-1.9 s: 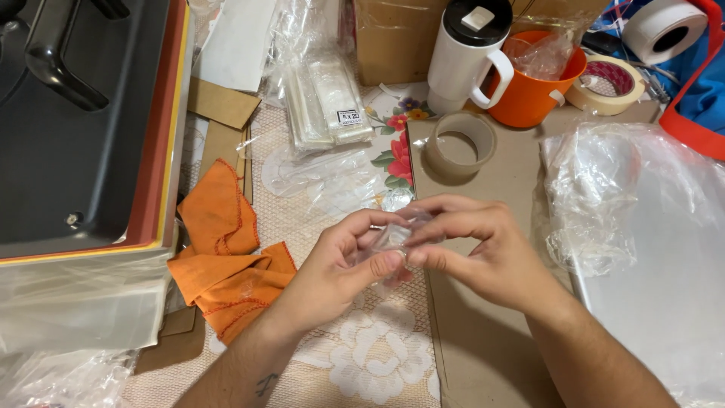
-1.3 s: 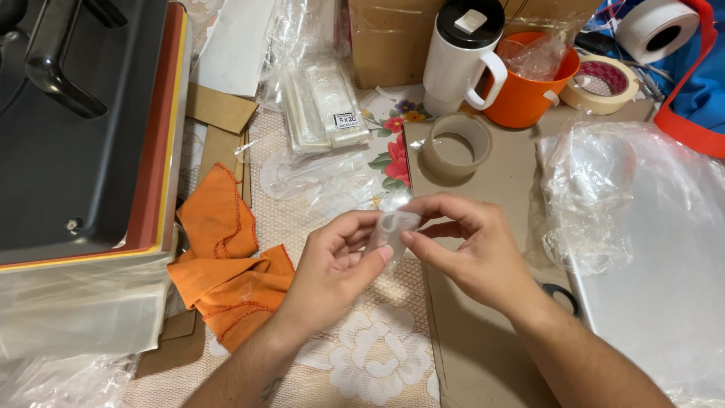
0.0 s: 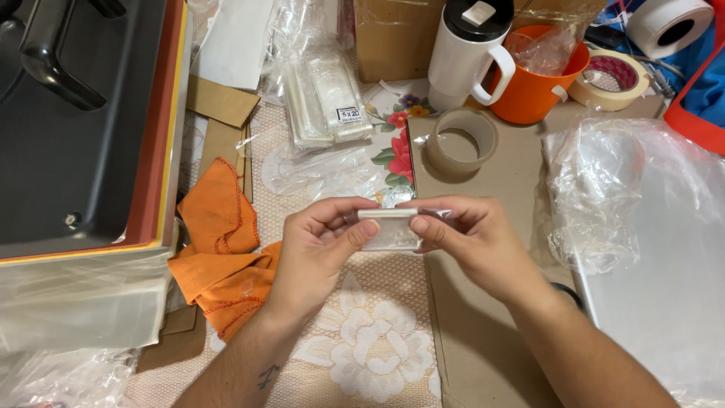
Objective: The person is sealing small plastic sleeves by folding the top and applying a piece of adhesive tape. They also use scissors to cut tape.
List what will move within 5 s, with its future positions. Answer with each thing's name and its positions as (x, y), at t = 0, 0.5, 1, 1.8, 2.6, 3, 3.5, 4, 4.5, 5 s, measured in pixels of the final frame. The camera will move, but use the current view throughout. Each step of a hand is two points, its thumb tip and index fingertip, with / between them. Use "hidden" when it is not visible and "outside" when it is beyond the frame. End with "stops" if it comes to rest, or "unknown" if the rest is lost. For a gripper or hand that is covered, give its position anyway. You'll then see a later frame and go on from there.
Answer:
small bundle of clear plastic sleeves: (389, 228) (383, 236) (373, 225) (388, 235) (378, 273) (365, 274) (363, 284) (371, 279) stops
roll of clear packing tape: (462, 144) (462, 144) (462, 144) (462, 144) (462, 144) (462, 144) (462, 144) (462, 144) (465, 141) (456, 233)
left hand: (379, 220)/(376, 198) (384, 231)/(385, 205) (375, 226)/(360, 187) (383, 224)/(378, 205) (368, 242)/(367, 235) (361, 239)/(358, 233) (344, 236)/(348, 227) (347, 240)/(349, 233) (346, 246)/(343, 228) (377, 256)/(388, 218)
right hand: (408, 220)/(400, 204) (411, 233)/(405, 218) (434, 210)/(418, 184) (389, 229)/(392, 215) (375, 240)/(377, 236) (361, 249)/(364, 238) (359, 259)/(359, 258) (374, 244)/(370, 241) (453, 176)/(461, 154) (448, 283)/(450, 269)

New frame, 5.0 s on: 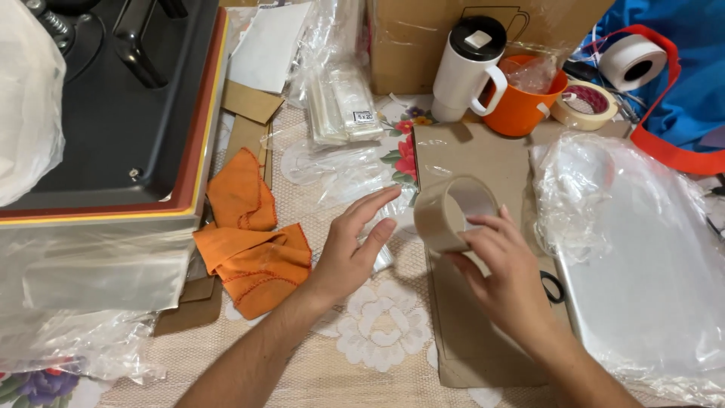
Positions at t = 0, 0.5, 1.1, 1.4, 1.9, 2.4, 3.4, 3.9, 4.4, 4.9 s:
roll of clear packing tape: (455, 214) (433, 246) (439, 247) (439, 251) (461, 239) (472, 247) (467, 249) (467, 245) stops
black-handled scissors: (548, 284) (548, 284) (548, 284) (548, 284) (548, 284) (527, 269) (582, 280) (563, 241) (563, 240) (558, 237)
left hand: (391, 220)/(401, 192) (404, 248)/(408, 221) (420, 221)/(420, 229) (424, 226)/(426, 228) (466, 217)/(464, 215) (467, 214)/(486, 223) (507, 209)/(503, 213) (505, 204)/(505, 214) (498, 199)/(506, 212) (520, 198)/(514, 200)
right hand: (448, 257)/(449, 244) (424, 287)/(432, 275) (423, 285)/(447, 288) (423, 286)/(446, 288) (439, 251)/(457, 264) (536, 309)/(529, 278) (583, 320)/(579, 295) (555, 275)/(561, 264) (554, 272)/(558, 264) (562, 261)/(546, 254)

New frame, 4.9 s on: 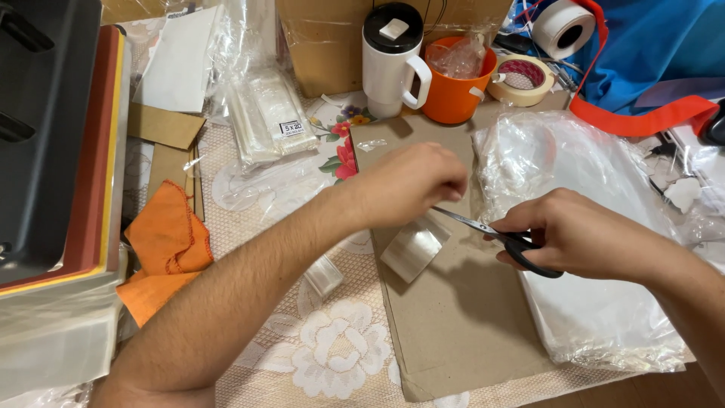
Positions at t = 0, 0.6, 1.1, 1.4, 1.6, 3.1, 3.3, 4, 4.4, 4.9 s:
roll of clear packing tape: (413, 249) (413, 249) (413, 249) (413, 251) (415, 246) (430, 221) (422, 224) (419, 223) (412, 235) (416, 234)
black-handled scissors: (496, 235) (494, 230) (492, 229) (491, 225) (493, 223) (473, 223) (463, 218) (517, 238) (499, 233) (486, 234)
left hand: (456, 196)/(450, 199) (381, 170)/(392, 164) (414, 172)/(429, 164) (443, 231)/(448, 213) (439, 216)/(435, 210) (445, 188)/(439, 188) (446, 181)/(437, 185) (437, 200)/(426, 196) (440, 205)/(431, 201) (446, 205)/(435, 200)
right hand: (507, 256)/(491, 250) (525, 249)/(497, 251) (527, 248)/(497, 247) (533, 245)/(505, 229) (536, 233)/(520, 232) (426, 232)/(462, 233) (416, 224)/(449, 233) (501, 286)/(507, 239) (494, 282)/(509, 246) (474, 280)/(491, 247)

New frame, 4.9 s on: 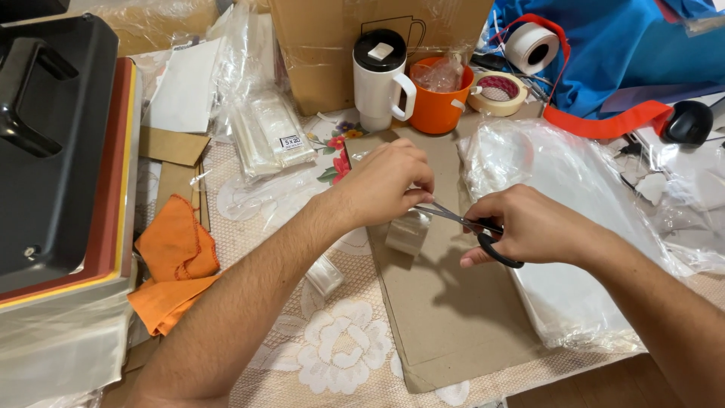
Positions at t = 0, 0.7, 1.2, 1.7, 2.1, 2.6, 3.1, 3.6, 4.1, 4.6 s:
roll of clear packing tape: (408, 231) (409, 229) (409, 227) (411, 225) (412, 225) (412, 228) (413, 227) (415, 230) (417, 210) (420, 178)
black-handled scissors: (469, 223) (472, 219) (474, 216) (492, 214) (451, 276) stops
small strip of clear tape: hidden hidden hidden (445, 142) (438, 141) (427, 135) (419, 136) hidden hidden hidden
left hand: (433, 201)/(423, 197) (433, 196)/(424, 193) (437, 206)/(457, 139) (419, 205)/(435, 148) (423, 202)/(430, 146) (421, 200)/(419, 141) (414, 200)/(413, 142) (414, 205)/(417, 153) (376, 192)/(354, 136) (325, 249)/(328, 215)
right hand: (462, 267)/(476, 238) (470, 263)/(472, 232) (473, 257)/(472, 230) (470, 244)/(505, 235) (459, 295)/(457, 279) (428, 199)/(445, 201) (433, 199)/(437, 193) (427, 202)/(457, 183) (401, 231)/(410, 183) (337, 235)/(337, 192)

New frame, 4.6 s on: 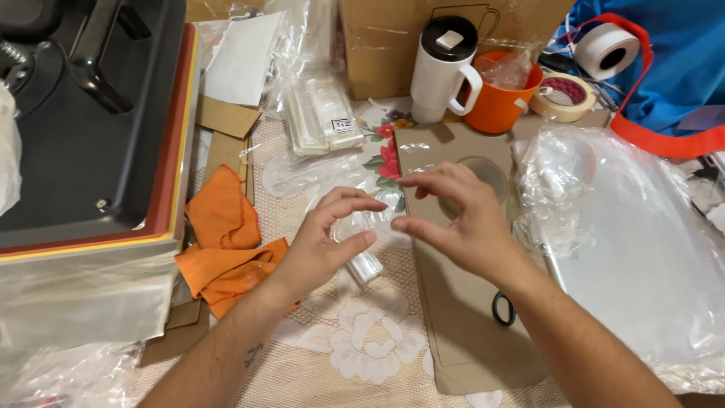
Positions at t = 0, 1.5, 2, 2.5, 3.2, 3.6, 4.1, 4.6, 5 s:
small bundle of clear plastic sleeves: (362, 265) (380, 251) (398, 207) (400, 204) (407, 211) (397, 175) (411, 175) (402, 182) (392, 165)
left hand: (378, 240)/(384, 205) (368, 237)/(333, 173) (393, 193)/(387, 175) (401, 181)/(398, 166) (391, 211)/(394, 194) (382, 188)/(394, 179) (400, 199)/(406, 189) (390, 203)/(395, 171) (390, 193)/(376, 151)
right hand: (394, 227)/(401, 183) (377, 246)/(404, 192) (401, 188)/(438, 139) (409, 176)/(452, 127) (425, 181)/(465, 131) (435, 189)/(454, 151) (414, 176)/(459, 135) (410, 186)/(438, 126) (484, 153)/(489, 128)

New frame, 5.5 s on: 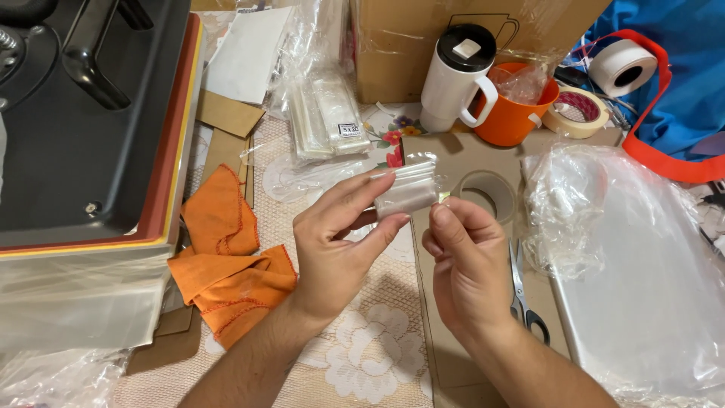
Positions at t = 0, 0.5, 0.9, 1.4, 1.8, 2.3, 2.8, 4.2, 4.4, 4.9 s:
small bundle of clear plastic sleeves: (407, 190) (407, 192) (408, 198) (398, 198) (396, 217) hidden hidden hidden hidden (341, 277)
roll of cream masking tape: (575, 112) (575, 112) (575, 112) (575, 112) (575, 112) (575, 112) (572, 111) (429, 265) (406, 269) (415, 284)
left hand: (406, 218)/(388, 175) (407, 219)/(391, 182) (407, 219)/(396, 191) (398, 225)/(384, 179) (403, 236)/(382, 168) (389, 246)/(392, 229) (370, 301)/(364, 231) (398, 314)/(422, 275) (417, 332)/(405, 276) (423, 318)/(415, 273)
right hand: (439, 214)/(439, 209) (429, 206)/(434, 204) (413, 201)/(447, 213) (442, 187)/(418, 192) (420, 212)/(427, 208) (465, 228)/(463, 207) (564, 142)/(572, 123) (480, 237)/(439, 236) (448, 257)/(419, 261) (427, 293)/(426, 288)

